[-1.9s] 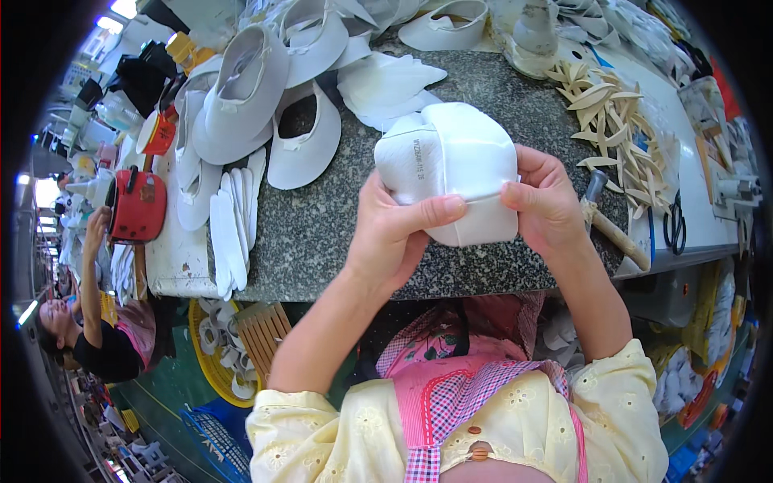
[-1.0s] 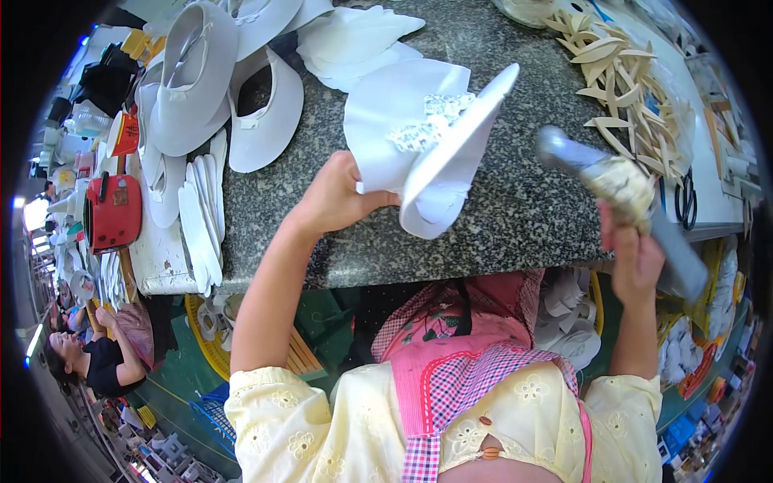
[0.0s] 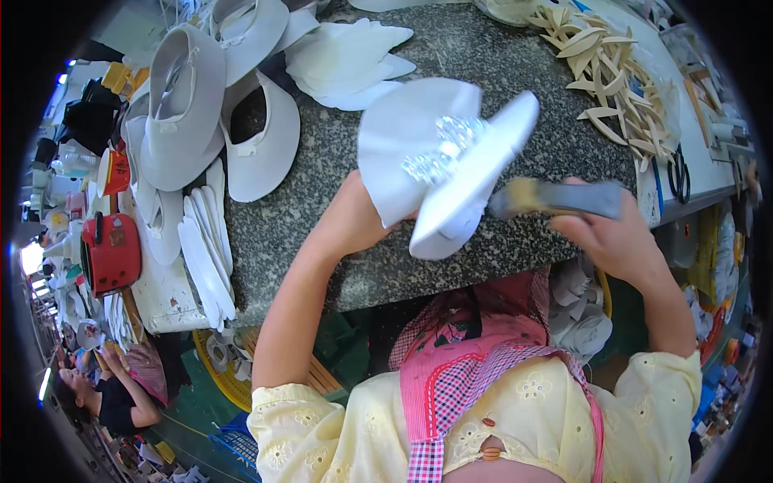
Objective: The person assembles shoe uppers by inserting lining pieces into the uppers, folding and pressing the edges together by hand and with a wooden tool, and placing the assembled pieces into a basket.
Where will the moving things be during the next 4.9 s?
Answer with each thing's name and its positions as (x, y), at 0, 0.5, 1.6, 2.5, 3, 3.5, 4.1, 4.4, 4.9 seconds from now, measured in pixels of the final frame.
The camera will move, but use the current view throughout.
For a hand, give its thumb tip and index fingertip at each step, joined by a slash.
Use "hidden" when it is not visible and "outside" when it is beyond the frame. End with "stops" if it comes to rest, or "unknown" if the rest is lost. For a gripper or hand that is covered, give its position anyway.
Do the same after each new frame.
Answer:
white shoe upper with sparkly bow: (444, 163) (466, 147) (427, 84) (414, 154) (414, 155) (410, 152) (423, 148) (438, 131) (424, 127)
hammer with wooden handle: (556, 199) (602, 180) stops
beige crescent-shaped insert: hidden hidden (602, 109) (435, 171) (434, 171) (425, 171) (449, 160) (446, 155) (441, 147)
left hand: (416, 207)/(424, 175) (461, 175)/(462, 141) (413, 171)/(423, 139) (387, 209)/(400, 179) (390, 210)/(403, 183) (388, 217)/(405, 192) (388, 215)/(410, 187) (400, 213)/(414, 179) (409, 216)/(423, 181)
right hand: (553, 227)/(557, 206) (596, 224)/(540, 162) (615, 125)/(624, 125) (451, 162)/(440, 152) (454, 157)/(443, 147) (444, 157)/(436, 150) (441, 159)/(444, 152) (449, 157)/(439, 145) (448, 150)/(439, 137)

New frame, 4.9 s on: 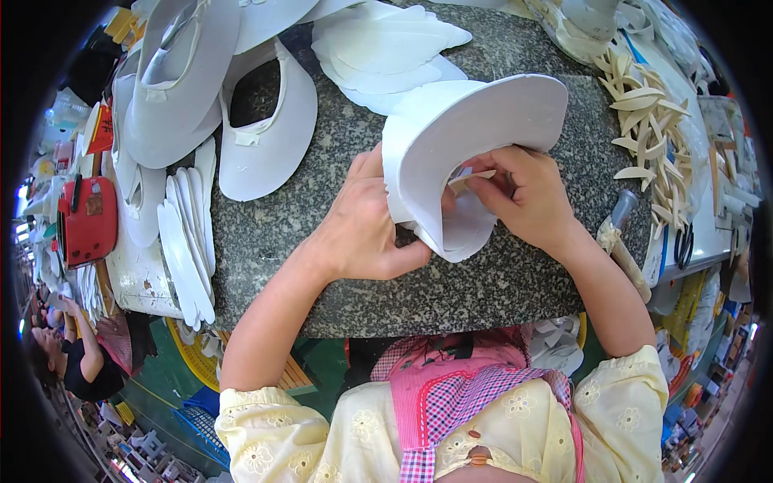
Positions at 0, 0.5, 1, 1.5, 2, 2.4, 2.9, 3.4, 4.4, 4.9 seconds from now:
white shoe upper with sparkly bow: (459, 151) (463, 136) (463, 133) (528, 229) (544, 227) (548, 229) (533, 224) (533, 237) (480, 232) (483, 223)
left hand: (423, 248)/(445, 211) (429, 240)/(450, 188) (419, 238)/(439, 192) (509, 160)/(453, 82) (522, 309)/(509, 270) (504, 314)/(504, 281) (480, 282)/(481, 263) (465, 299)/(471, 284) (490, 302)/(481, 274) (463, 285)/(463, 265)
right hand: (478, 182)/(472, 166) (471, 170)/(472, 151) (476, 192)/(481, 158) (584, 264)/(542, 183) (575, 272)/(558, 202) (582, 260)/(550, 182) (547, 245)/(545, 191) (530, 249)/(536, 236) (530, 240)/(511, 203) (545, 254)/(528, 199)

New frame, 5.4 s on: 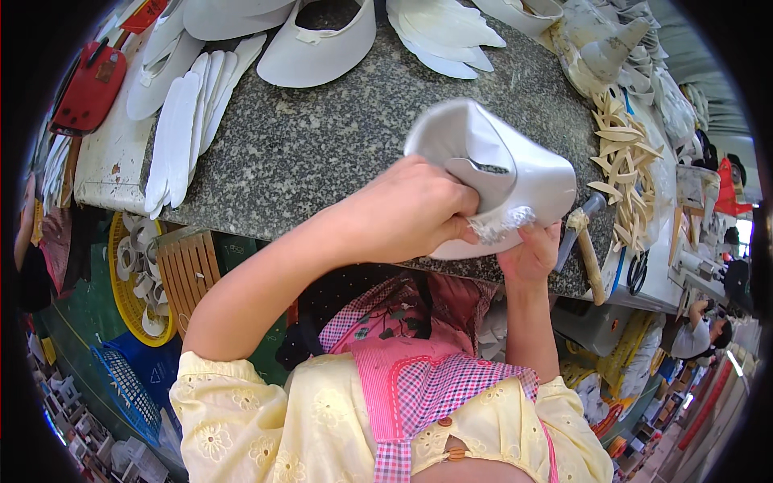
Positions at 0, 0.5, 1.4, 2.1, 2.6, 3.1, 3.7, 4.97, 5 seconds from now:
white shoe upper with sparkly bow: (495, 179) (501, 202) (498, 201) (501, 203) (503, 214) (453, 139) (461, 106) (411, 157) (431, 156)
left hand: (453, 234)/(454, 221) (465, 254)/(478, 221) (476, 234)/(474, 222) (525, 172)/(498, 179) (525, 174)/(504, 174) (482, 200)/(486, 169) (503, 215)/(502, 203) (459, 341)/(441, 328) (447, 308)/(424, 293)
right hand: (528, 230)/(531, 174) (543, 211)/(519, 175) (558, 201)/(522, 171) (548, 205)/(538, 157) (538, 212)/(526, 168) (531, 201)/(506, 160) (524, 215)/(553, 205) (536, 328)/(559, 320) (514, 300)/(535, 292)

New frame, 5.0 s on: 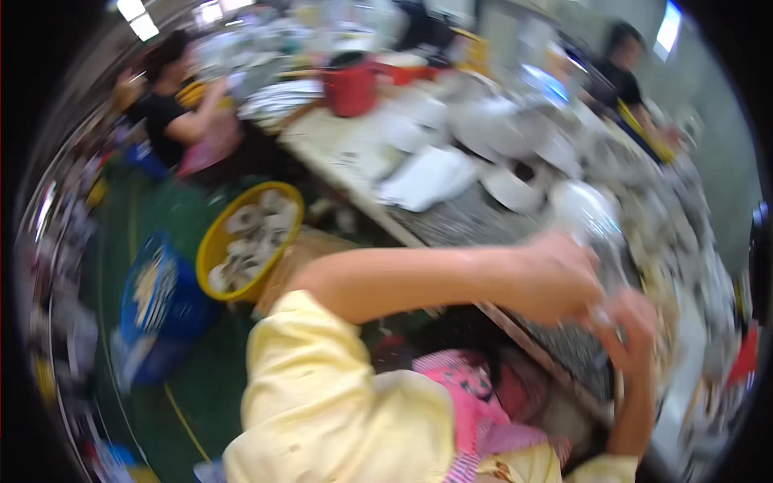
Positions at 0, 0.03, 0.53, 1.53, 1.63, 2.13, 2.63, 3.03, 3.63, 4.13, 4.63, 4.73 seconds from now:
white shoe upper with sparkly bow: (592, 235) (593, 242) (595, 316) (559, 278) (555, 274) (559, 257) (575, 256) (572, 261) (565, 261) (562, 268) (560, 273) (558, 275)
left hand: (578, 321)/(577, 305) (575, 308)/(572, 292) (581, 303)/(595, 306) (518, 314)/(547, 290) (510, 307)/(541, 286) (523, 285)/(540, 283) (568, 295)/(572, 289) (542, 291)/(562, 280) (548, 267)/(566, 266) (538, 280)/(552, 275) (519, 294)/(542, 282) (512, 299)/(535, 292)
right hand: (608, 331)/(618, 332) (601, 317)/(609, 317) (648, 319)/(644, 304) (563, 330)/(567, 310) (564, 327)/(566, 308) (581, 285)/(580, 281) (571, 307)/(576, 297) (561, 298)/(568, 294) (559, 297)/(570, 280) (561, 305)/(565, 293) (554, 323)/(558, 304) (556, 327)/(558, 309)

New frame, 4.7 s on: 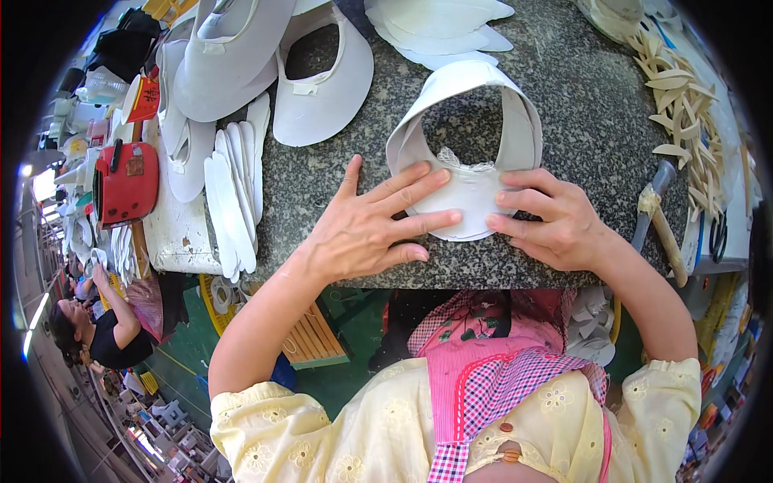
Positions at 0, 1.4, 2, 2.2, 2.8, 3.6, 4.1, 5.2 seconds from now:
white shoe upper with sparkly bow: (465, 155) (481, 133) (494, 120) (487, 132) (484, 135) (480, 161) (587, 209) (659, 358)
left hand: (429, 256)/(453, 208) (441, 205)/(448, 189) (468, 188)/(456, 183) (457, 204)/(447, 189) (457, 220)/(454, 177) (423, 231)/(443, 204) (519, 249)/(538, 227) (211, 55)/(195, 45)
right hand: (518, 232)/(502, 218) (476, 211)/(481, 182) (491, 177)/(492, 160) (491, 186)/(492, 175) (495, 197)/(476, 169) (577, 229)/(576, 217) (612, 225)/(634, 146) (657, 362)/(660, 360)

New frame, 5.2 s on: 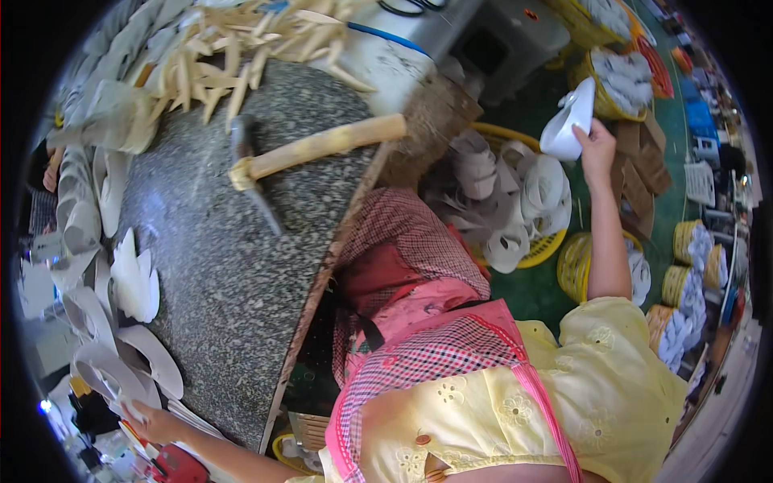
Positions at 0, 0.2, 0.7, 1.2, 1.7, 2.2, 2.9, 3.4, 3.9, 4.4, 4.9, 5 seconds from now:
white shoe upper with sparkly bow: (568, 121) (563, 167) (536, 188) hidden hidden hidden hidden hidden hidden hidden hidden hidden
plain white shoe upper: (106, 372) (106, 372) (106, 372) (114, 364) (120, 358) (119, 399) (210, 249) (249, 283) (268, 291) stops
stack of white lining pieces: (135, 280) (135, 280) (135, 280) (135, 280) (135, 280) (135, 280) (135, 280) (135, 280) (142, 283) (136, 315) (167, 314) (163, 313)
single white lining piece: hidden hidden hidden hidden hidden hidden hidden hidden (136, 247) (133, 376) (118, 385) (111, 384)
left hand: (130, 400)/(122, 403) (141, 388)/(122, 390) (160, 410)/(142, 401) (148, 395)/(133, 391) (116, 340)/(113, 350) (113, 415)/(112, 417) (238, 312)/(217, 317) (209, 319)/(183, 312) (153, 251)/(147, 254) (135, 399)/(137, 393) (114, 393)/(116, 385) (107, 395)/(110, 386)
right hand: (571, 126)/(571, 119) (561, 166)/(565, 161) (531, 198)/(538, 188) (543, 120)/(546, 114) (119, 284)/(91, 283) (116, 359)/(111, 359) (210, 250)/(204, 243) (160, 229)/(148, 220) (147, 225)/(136, 222) (130, 242)/(123, 229) (158, 316)/(147, 300) (143, 307)/(132, 299)

